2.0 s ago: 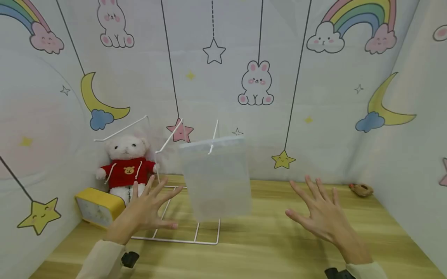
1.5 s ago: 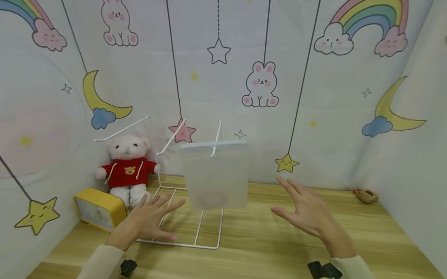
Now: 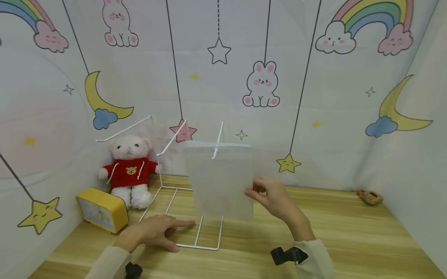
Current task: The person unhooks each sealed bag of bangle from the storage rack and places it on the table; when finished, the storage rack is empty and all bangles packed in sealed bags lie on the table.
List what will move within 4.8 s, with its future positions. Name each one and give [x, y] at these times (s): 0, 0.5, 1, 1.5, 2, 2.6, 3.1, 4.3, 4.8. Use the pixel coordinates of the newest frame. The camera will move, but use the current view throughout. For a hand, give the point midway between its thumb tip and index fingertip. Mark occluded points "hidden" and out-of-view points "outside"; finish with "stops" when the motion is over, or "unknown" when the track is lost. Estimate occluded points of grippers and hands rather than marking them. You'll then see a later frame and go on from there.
sealed plastic bag with white bangle: [221, 182] [223, 183] [225, 181] [235, 178] [249, 179] [256, 185] [271, 175] [314, 160] [296, 171]
left hand: [184, 234] [190, 234] [193, 237] stops
right hand: [244, 194] [247, 192] [251, 187] [257, 183] [270, 178] [279, 177] [301, 172] [336, 163] [306, 166]

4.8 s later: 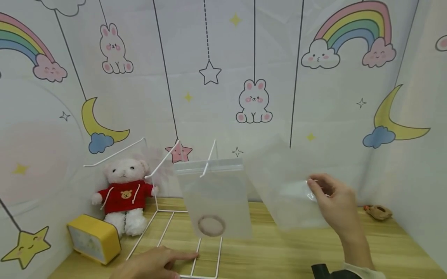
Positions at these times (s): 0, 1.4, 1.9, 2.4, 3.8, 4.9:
sealed plastic bag with white bangle: [291, 184] [272, 211] [262, 224] [258, 231] [255, 235] [255, 238]
right hand: [302, 179] [280, 197] [271, 210] [272, 226] [275, 230] [266, 209]

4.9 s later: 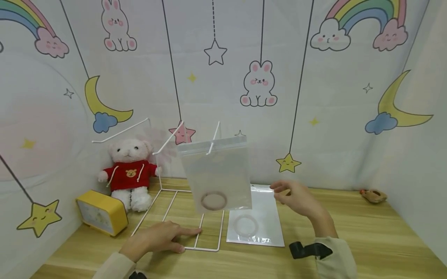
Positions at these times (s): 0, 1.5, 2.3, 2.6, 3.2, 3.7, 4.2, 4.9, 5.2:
sealed plastic bag with dark brown bangle: [217, 175] [217, 175] [217, 175] [217, 175] [217, 175] [219, 176] [221, 179] [229, 175] [239, 172]
right hand: [268, 192] [256, 191] [243, 192] [245, 192] [245, 191] [245, 191] [246, 193] [251, 186] [261, 180]

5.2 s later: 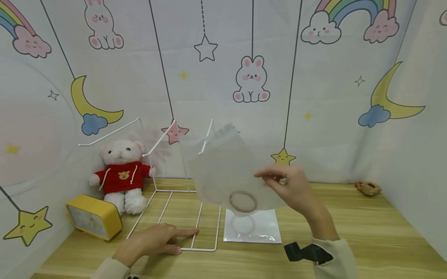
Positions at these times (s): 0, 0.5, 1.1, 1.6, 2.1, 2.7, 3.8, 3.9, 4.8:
sealed plastic bag with dark brown bangle: [233, 170] [237, 178] [253, 167] [272, 159] [283, 162] [293, 184] [309, 211] [308, 213] [309, 216]
right hand: [255, 177] [264, 175] [289, 170] [305, 163] [310, 165] [301, 173] [316, 193] [317, 196] [325, 207]

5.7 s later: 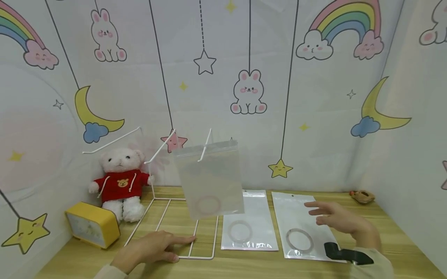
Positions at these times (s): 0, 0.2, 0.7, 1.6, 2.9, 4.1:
sealed plastic bag with pink bangle: [210, 179] [210, 179] [210, 179] [210, 179] [207, 185] [232, 185]
right hand: [304, 211] [298, 209] [292, 205] [278, 190] [229, 198] [244, 179]

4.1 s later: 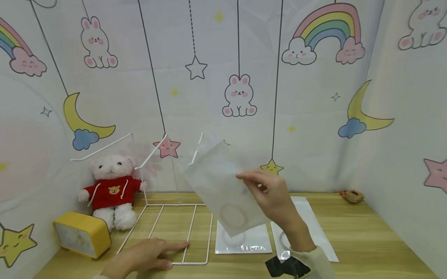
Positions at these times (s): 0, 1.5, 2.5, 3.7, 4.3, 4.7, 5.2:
sealed plastic bag with pink bangle: [225, 187] [231, 189] [246, 180] [266, 170] [257, 186] [252, 195] [252, 205]
right hand: [236, 180] [244, 178] [270, 172] [288, 165] [266, 174] [257, 181] [258, 190]

